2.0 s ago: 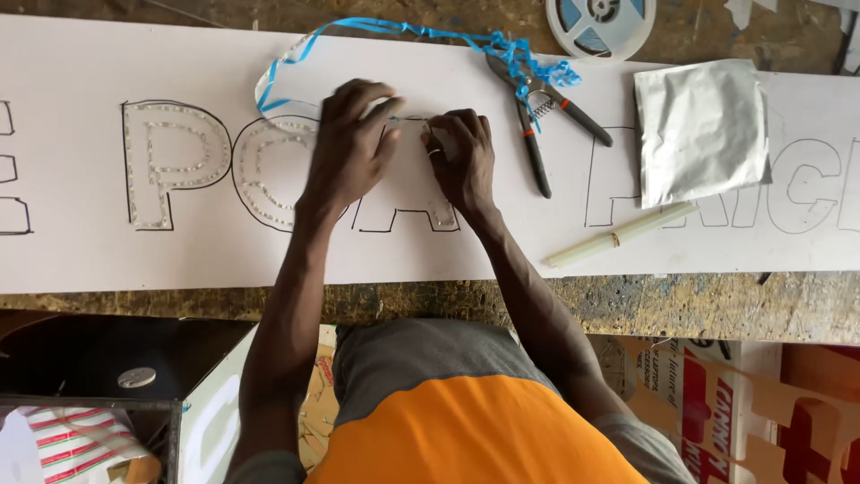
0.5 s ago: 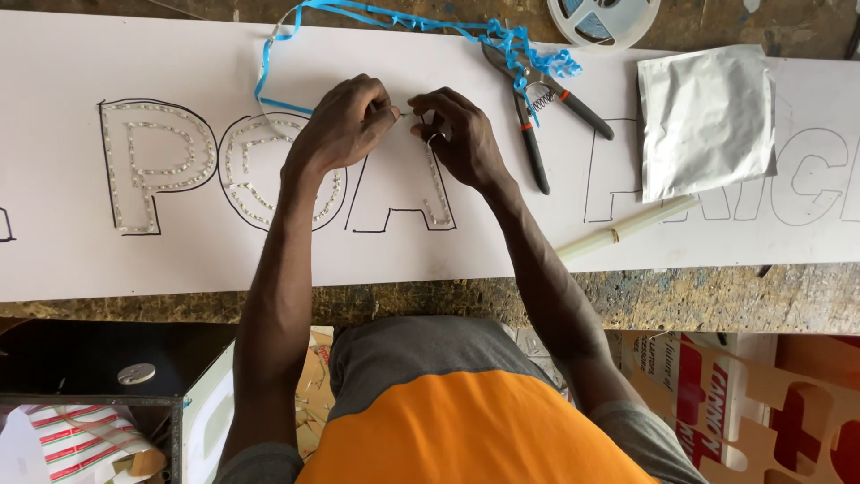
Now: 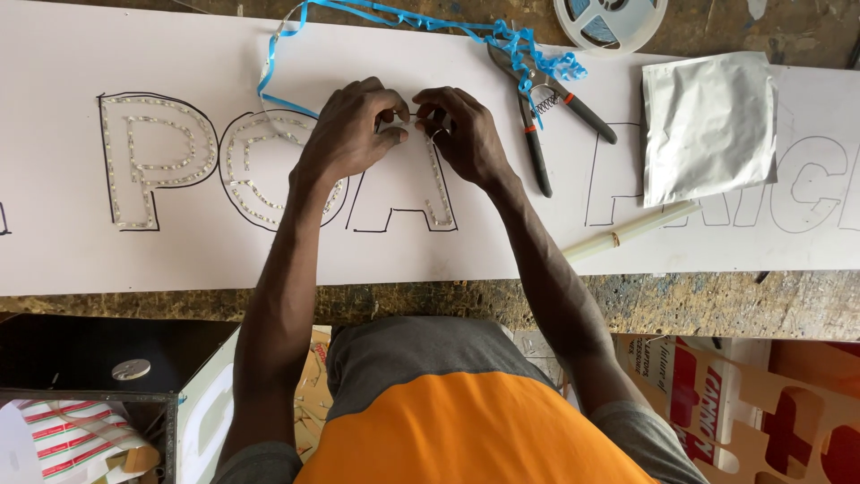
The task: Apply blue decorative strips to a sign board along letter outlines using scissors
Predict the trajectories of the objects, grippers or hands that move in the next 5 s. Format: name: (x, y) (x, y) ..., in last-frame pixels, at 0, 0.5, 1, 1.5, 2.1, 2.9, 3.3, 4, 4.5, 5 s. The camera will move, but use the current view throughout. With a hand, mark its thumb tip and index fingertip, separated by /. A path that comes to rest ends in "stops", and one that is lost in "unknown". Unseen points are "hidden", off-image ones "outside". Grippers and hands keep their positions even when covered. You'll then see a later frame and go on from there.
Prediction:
white LED strip: (407, 116) (414, 120) (417, 122) (409, 118) (393, 120) (363, 123) (378, 136) (377, 138) (377, 139) (364, 164)
long curly blue backing ribbon: (376, 13) (382, 15) (386, 13) (367, 11) (364, 13) (354, 10) (354, 20) (348, 24) (345, 26) (361, 41)
left hand: (402, 136)/(405, 123) (399, 125)/(412, 119) (396, 127)/(414, 123) (399, 132)/(406, 126) (382, 122)/(395, 125) (333, 129)/(348, 127) (357, 165)/(377, 149) (358, 171)/(378, 142) (364, 176)/(382, 145) (349, 201)/(351, 169)
right hand: (423, 122)/(416, 102) (442, 146)/(424, 125) (436, 142)/(426, 122) (435, 149)/(420, 124) (434, 156)/(413, 127) (434, 157)/(397, 123) (433, 154)/(397, 126) (401, 127)/(385, 129) (395, 133)/(383, 130) (385, 130)/(387, 125)

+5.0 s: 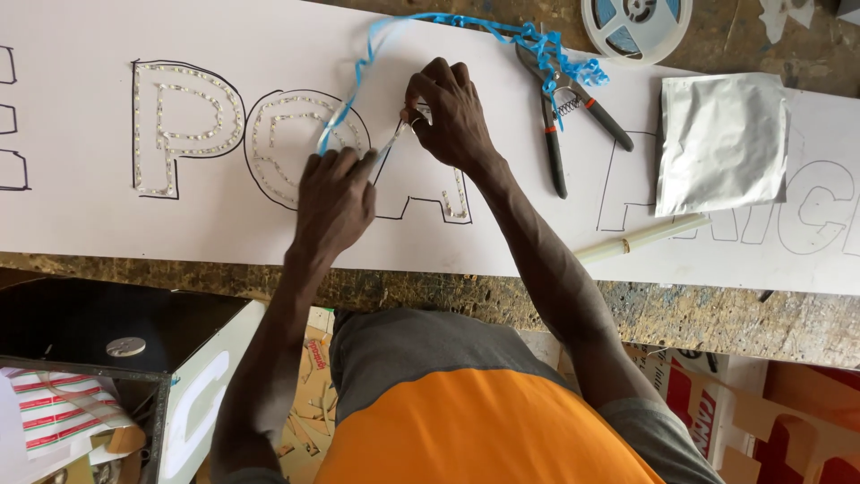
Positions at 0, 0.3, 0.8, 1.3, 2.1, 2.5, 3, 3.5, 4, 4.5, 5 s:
white LED strip: (386, 145) (352, 161) (413, 144) (413, 120) (369, 115) (370, 99) (320, 122) (296, 131) (296, 155) (371, 201) (370, 200)
long curly blue backing ribbon: (396, 21) (394, 108) (466, 102) (467, 55) (420, 72) (400, 65) (301, 163) (333, 151) stops
left hand: (367, 181)/(373, 149) (308, 209)/(325, 191) (337, 230)/(359, 213) (364, 222)/(382, 204) (334, 140)/(341, 128) (392, 159)/(389, 155) (146, 233)/(139, 234) (359, 224)/(355, 200) (362, 218)/(364, 211) (365, 226)/(370, 216) (365, 230)/(369, 220)
right hand: (409, 115)/(412, 108) (411, 114)/(410, 107) (522, 60)/(512, 36) outside (437, 120)/(432, 90) (424, 153)/(401, 147) (419, 167)/(382, 152) (419, 166)/(384, 148) (440, 167)/(397, 144) (438, 162)/(395, 146) (420, 178)/(389, 164)

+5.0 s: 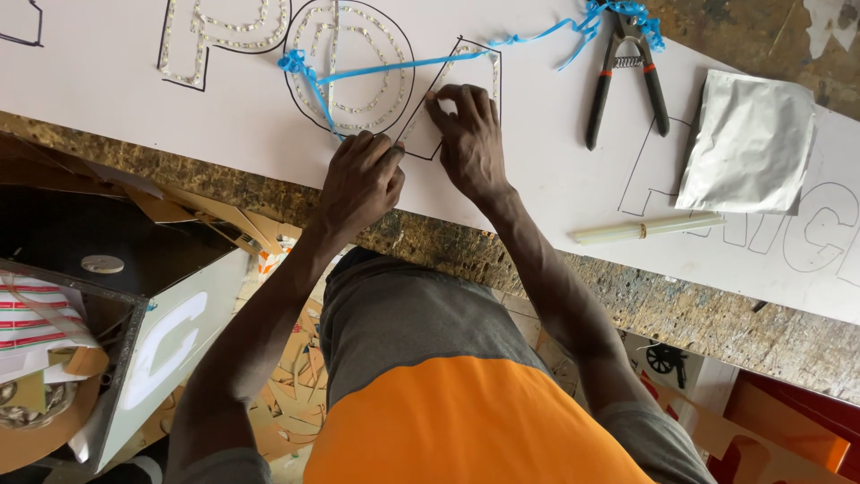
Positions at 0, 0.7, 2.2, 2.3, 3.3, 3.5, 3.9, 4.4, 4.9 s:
white LED strip: (403, 132) (387, 169) (411, 144) (410, 144) (412, 143) (413, 140) (415, 133) (379, 68) (480, 58)
long curly blue backing ribbon: (370, 70) (370, 70) (394, 64) (393, 65) (424, 72) (427, 72) (442, 60) (437, 67) (496, 107)
left hand: (392, 163)/(399, 153) (392, 183)/(389, 183) (394, 138)/(412, 124) (389, 137)/(411, 121) (423, 154)/(421, 154) (426, 151)/(419, 154) (425, 147)/(421, 127) (396, 165)/(401, 141) (466, 68)/(462, 73)
right hand: (457, 120)/(429, 97) (403, 172)/(393, 162) (436, 161)/(436, 157) (437, 162)/(438, 157) (458, 143)/(452, 130) (453, 135)/(448, 125) (452, 132)/(447, 123) (468, 135)/(460, 125) (605, 139)/(607, 135)

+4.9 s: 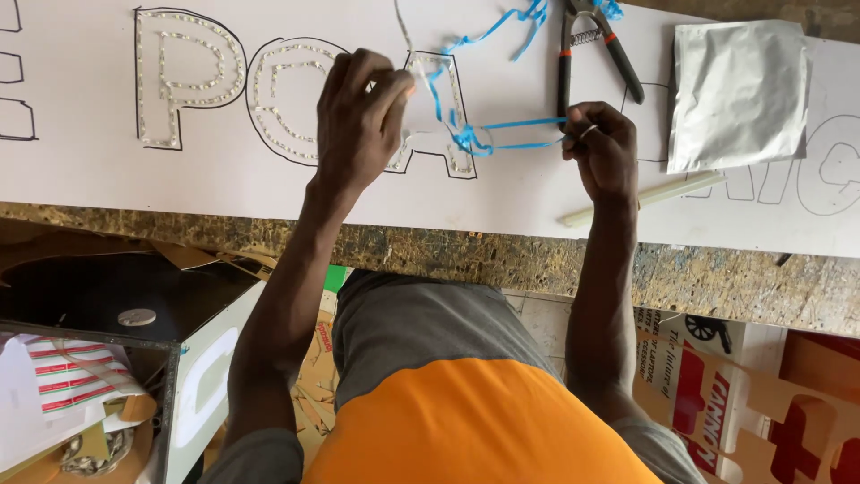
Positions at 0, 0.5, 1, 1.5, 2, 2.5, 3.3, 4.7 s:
white LED strip: (417, 74) (414, 114) (416, 126) (416, 128) (422, 117) (428, 108) (443, 111) (427, 108)
long curly blue backing ribbon: (450, 114) (462, 44) stops
short blue backing scrap: hidden (549, 123) (529, 144) (529, 144) (529, 144) (529, 144) hidden hidden
left hand: (406, 86)/(404, 92) (402, 140)/(406, 128) (411, 138)/(407, 134) (410, 144)/(411, 137) (407, 142)/(411, 142) (387, 157)/(405, 149) (438, 148)/(441, 145) (434, 162)/(447, 140)
right hand: (574, 122)/(574, 118) (507, 138)/(497, 128) (428, 134)/(424, 130) (430, 141)/(422, 130) (440, 151)/(433, 137) (447, 154)/(446, 139) (475, 155)/(462, 138) (444, 114)/(414, 101)

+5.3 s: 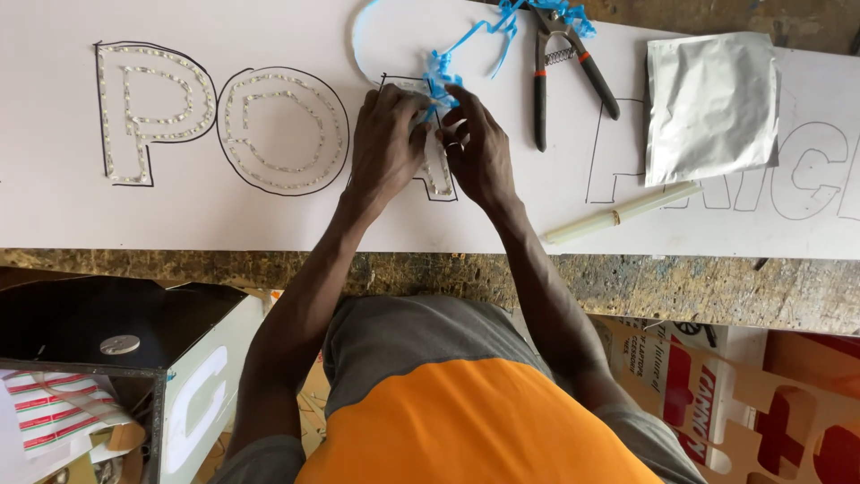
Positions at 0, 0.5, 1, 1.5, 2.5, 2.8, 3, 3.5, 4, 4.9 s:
white LED strip: (403, 91) (403, 80) (391, 67) (412, 59) (416, 73) (412, 79) (416, 82) (412, 86) (407, 87) (396, 88)
long curly blue backing ribbon: (443, 74) (427, 62) (443, 63) (439, 64) (421, 48) (412, 37) (423, 35) (411, 41) (407, 37) (385, 38)
left hand: (425, 123)/(429, 101) (417, 125)/(408, 104) (417, 133)/(428, 121) (381, 3)/(390, 10) (429, 70)/(427, 81) (408, 54)/(413, 72) (426, 82)/(426, 45) (404, 67)/(416, 57) (400, 67)/(408, 65) (378, 83)/(380, 72)
right hand: (444, 136)/(442, 93) (446, 83)/(420, 80) (459, 18)/outside (458, 114)/(453, 103) (427, 97)/(421, 83) (434, 148)/(424, 135) (438, 164)/(425, 140) (420, 197)/(426, 146) (412, 145)/(418, 111) (427, 106)/(411, 100)

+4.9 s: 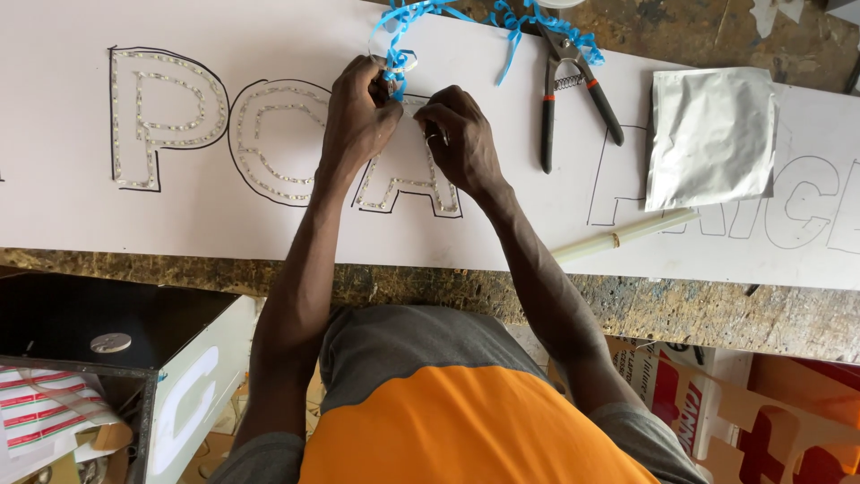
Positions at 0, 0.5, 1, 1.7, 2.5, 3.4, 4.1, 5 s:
white LED strip: (406, 108) (404, 115) (375, 103) (392, 121) (397, 124) (403, 122) (391, 139) (393, 151)
long curly blue backing ribbon: (398, 59) (388, 73) (334, 56) (350, 71) (355, 75) (354, 76) (358, 96) (360, 104)
left hand: (388, 102)/(391, 92) (386, 119)/(382, 114) (144, 65)/(71, 26) (374, 133)/(379, 134) (389, 146)/(398, 142) (394, 147)/(406, 132) (387, 164)/(391, 155) (388, 169)/(387, 174)
right hand: (435, 126)/(419, 120) (442, 127)/(419, 122) (454, 137)/(420, 118) (408, 118)/(403, 118) (403, 121)/(409, 129) (431, 137)/(409, 125) (428, 137)/(400, 124) (421, 128)/(400, 125)

